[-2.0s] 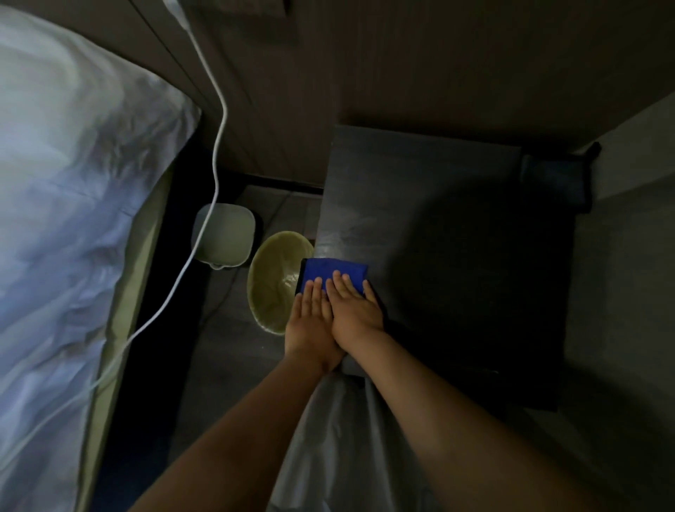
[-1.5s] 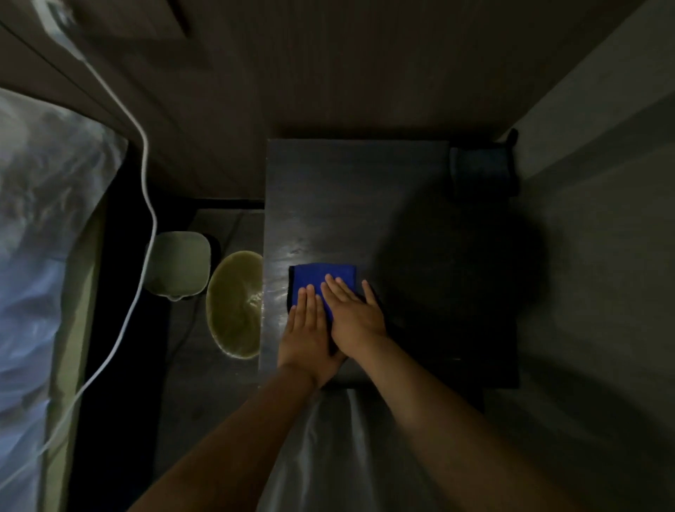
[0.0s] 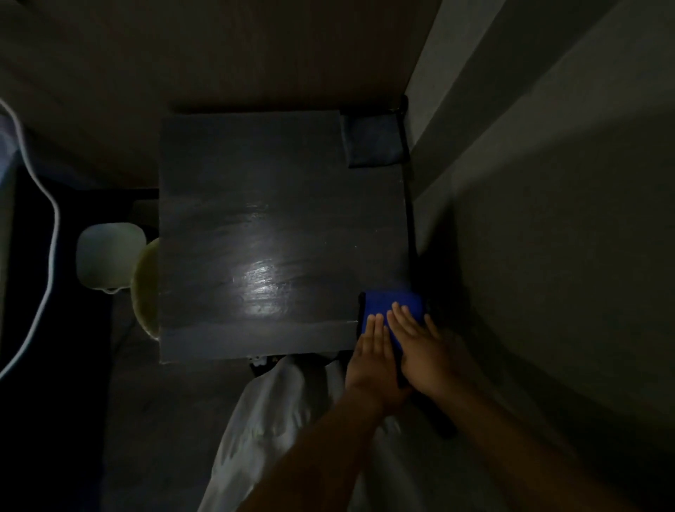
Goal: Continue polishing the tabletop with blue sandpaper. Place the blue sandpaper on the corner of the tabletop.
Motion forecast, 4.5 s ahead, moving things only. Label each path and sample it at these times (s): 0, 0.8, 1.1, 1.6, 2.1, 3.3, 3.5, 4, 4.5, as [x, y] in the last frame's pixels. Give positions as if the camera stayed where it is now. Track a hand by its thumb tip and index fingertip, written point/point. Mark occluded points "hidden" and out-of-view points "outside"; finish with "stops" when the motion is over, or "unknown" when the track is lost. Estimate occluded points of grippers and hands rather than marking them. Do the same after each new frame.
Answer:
blue sandpaper pad with black trim: [392, 317] [250, 338] [196, 339] [191, 333] [309, 242] [371, 201] [370, 201] [374, 202] [377, 198]
left hand: [418, 374]/[387, 319] [266, 382]/[243, 340] [213, 377]/[189, 340] [203, 380]/[185, 329] [305, 286]/[301, 239] [344, 191]/[337, 197] [341, 191]/[337, 196] [346, 191]/[341, 196] [350, 190]/[343, 191]
right hand: [401, 343]/[390, 302] [247, 362]/[247, 328] [196, 367]/[196, 329] [201, 366]/[195, 318] [311, 273]/[308, 229] [394, 194]/[402, 200] [395, 193]/[401, 196] [399, 194]/[401, 202] [395, 192]/[398, 192]

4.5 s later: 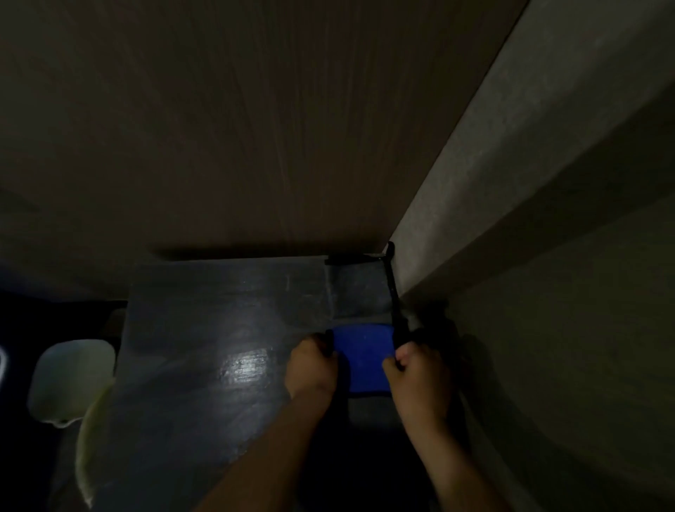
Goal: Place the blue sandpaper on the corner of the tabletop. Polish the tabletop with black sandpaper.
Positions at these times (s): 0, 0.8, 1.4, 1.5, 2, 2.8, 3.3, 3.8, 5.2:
blue sandpaper pad with black trim: [364, 358] [359, 281] [358, 280] [359, 279] [360, 274] [358, 280] stops
dark gray-black sandpaper pad: [360, 288] hidden hidden hidden [338, 300] [277, 293] [273, 291] [291, 283] [141, 278]
left hand: [334, 347]/[327, 343] [344, 276]/[335, 285] [324, 296]/[326, 291] [324, 292]/[325, 292] [333, 300]/[331, 294] [248, 301]/[244, 307] [279, 314]/[273, 285] [297, 314]/[288, 271] [148, 309]/[143, 272]
right hand: [383, 355]/[387, 359] [374, 275]/[375, 283] [379, 271]/[395, 263] [382, 272]/[394, 264] [387, 263]/[386, 269] [383, 277]/[386, 280] [272, 329]/[269, 284] [295, 317]/[295, 273] [143, 301]/[151, 268]

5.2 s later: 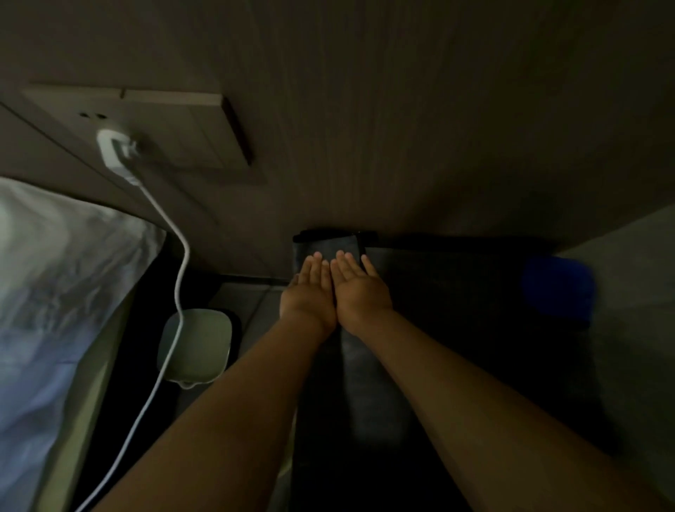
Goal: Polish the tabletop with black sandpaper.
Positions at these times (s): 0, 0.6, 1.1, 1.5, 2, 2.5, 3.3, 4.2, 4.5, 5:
dark gray-black sandpaper pad: [329, 262] [327, 272] [367, 298] [416, 302] [486, 308] [485, 348] [536, 360] [574, 370] [532, 363] [433, 353]
left hand: [334, 294]/[325, 255] [335, 304]/[325, 265] [381, 338]/[365, 293] [434, 344]/[415, 296] [497, 354]/[480, 303] [498, 400]/[480, 343] [551, 410]/[531, 352] [581, 422]/[567, 363] [540, 411]/[527, 355] [446, 413]/[426, 346]
right hand: [329, 286]/[332, 252] [332, 300]/[332, 264] [381, 335]/[370, 290] [428, 333]/[417, 293] [496, 344]/[486, 301] [489, 395]/[487, 340] [548, 402]/[538, 350] [576, 412]/[572, 360] [538, 403]/[530, 352] [429, 394]/[431, 344]

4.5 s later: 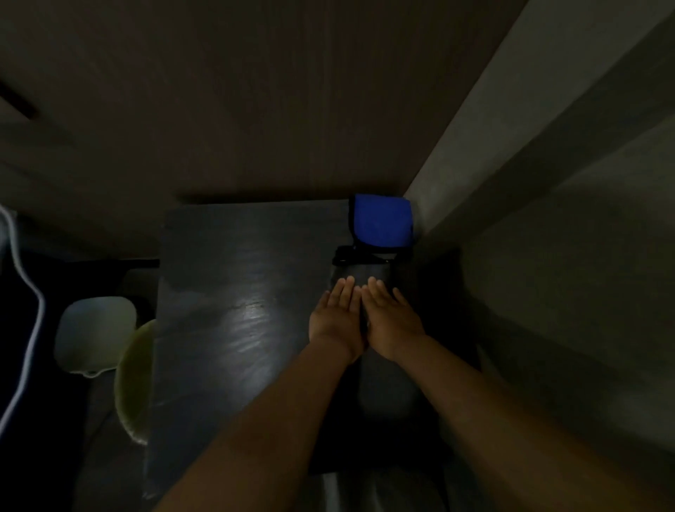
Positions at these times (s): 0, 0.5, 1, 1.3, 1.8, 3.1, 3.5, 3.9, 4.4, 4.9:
dark gray-black sandpaper pad: [361, 285] [277, 289] [199, 297] [177, 300] [179, 317] [318, 337] [376, 332] [408, 334] [409, 361] [345, 369]
left hand: [365, 322]/[358, 280] [288, 337]/[272, 284] [215, 342]/[194, 292] [195, 348]/[174, 295] [197, 361]/[180, 311] [330, 392]/[315, 333] [389, 386]/[374, 326] [416, 390]/[404, 328] [415, 423]/[400, 359] [345, 420]/[339, 365]
right hand: [364, 317]/[362, 277] [273, 323]/[279, 283] [200, 334]/[205, 291] [178, 332]/[184, 293] [185, 347]/[188, 308] [326, 373]/[322, 328] [386, 371]/[380, 325] [420, 367]/[411, 328] [421, 402]/[410, 355] [341, 408]/[345, 365]

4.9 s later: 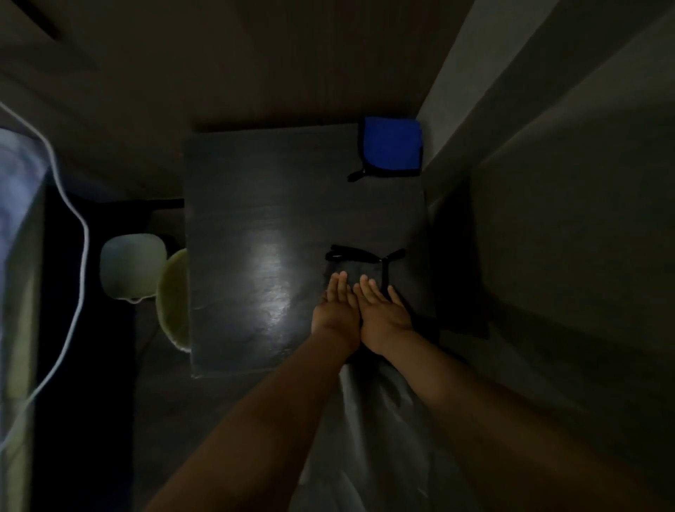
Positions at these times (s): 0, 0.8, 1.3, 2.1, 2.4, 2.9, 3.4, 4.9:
dark gray-black sandpaper pad: [355, 281] [250, 292] [211, 299] [216, 333] [250, 332] [326, 326] [388, 322] [389, 346]
left hand: [355, 323]/[350, 278] [264, 344]/[247, 292] [225, 344]/[209, 296] [226, 374]/[215, 330] [263, 374]/[251, 329] [342, 373]/[323, 324] [404, 367]/[384, 318] [379, 393]/[369, 345]
right hand: [352, 311]/[355, 278] [246, 326]/[252, 291] [211, 332]/[216, 295] [218, 371]/[225, 326] [262, 364]/[259, 326] [341, 359]/[329, 320] [401, 356]/[390, 315] [399, 385]/[389, 345]

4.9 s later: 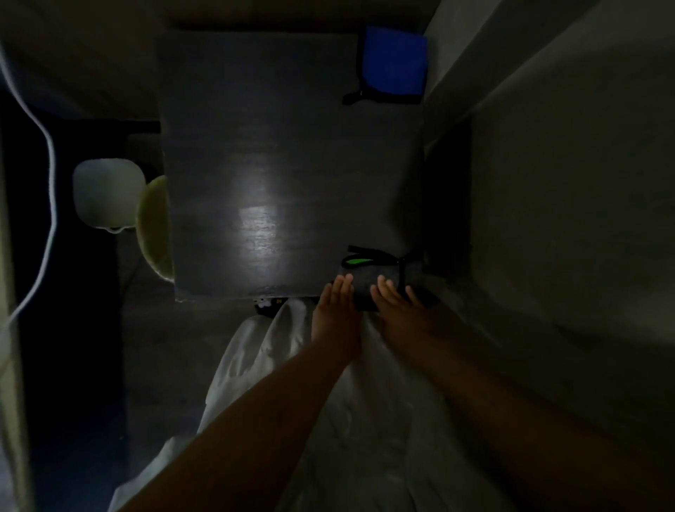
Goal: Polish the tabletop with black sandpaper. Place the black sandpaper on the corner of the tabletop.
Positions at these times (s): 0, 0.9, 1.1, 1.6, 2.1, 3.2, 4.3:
dark gray-black sandpaper pad: [372, 280] [203, 288] [202, 288] [232, 260] [308, 199] [398, 142] [395, 45]
left hand: [359, 322]/[353, 278] [215, 336]/[184, 293] [212, 335]/[182, 292] [227, 300]/[216, 258] [301, 234]/[292, 195] [366, 133]/[361, 140] [367, 36]/[363, 43]
right hand: [379, 316]/[372, 279] [221, 316]/[210, 285] [215, 316]/[209, 284] [256, 278]/[239, 252] [338, 221]/[312, 188] [417, 143]/[424, 155] [436, 37]/[433, 48]

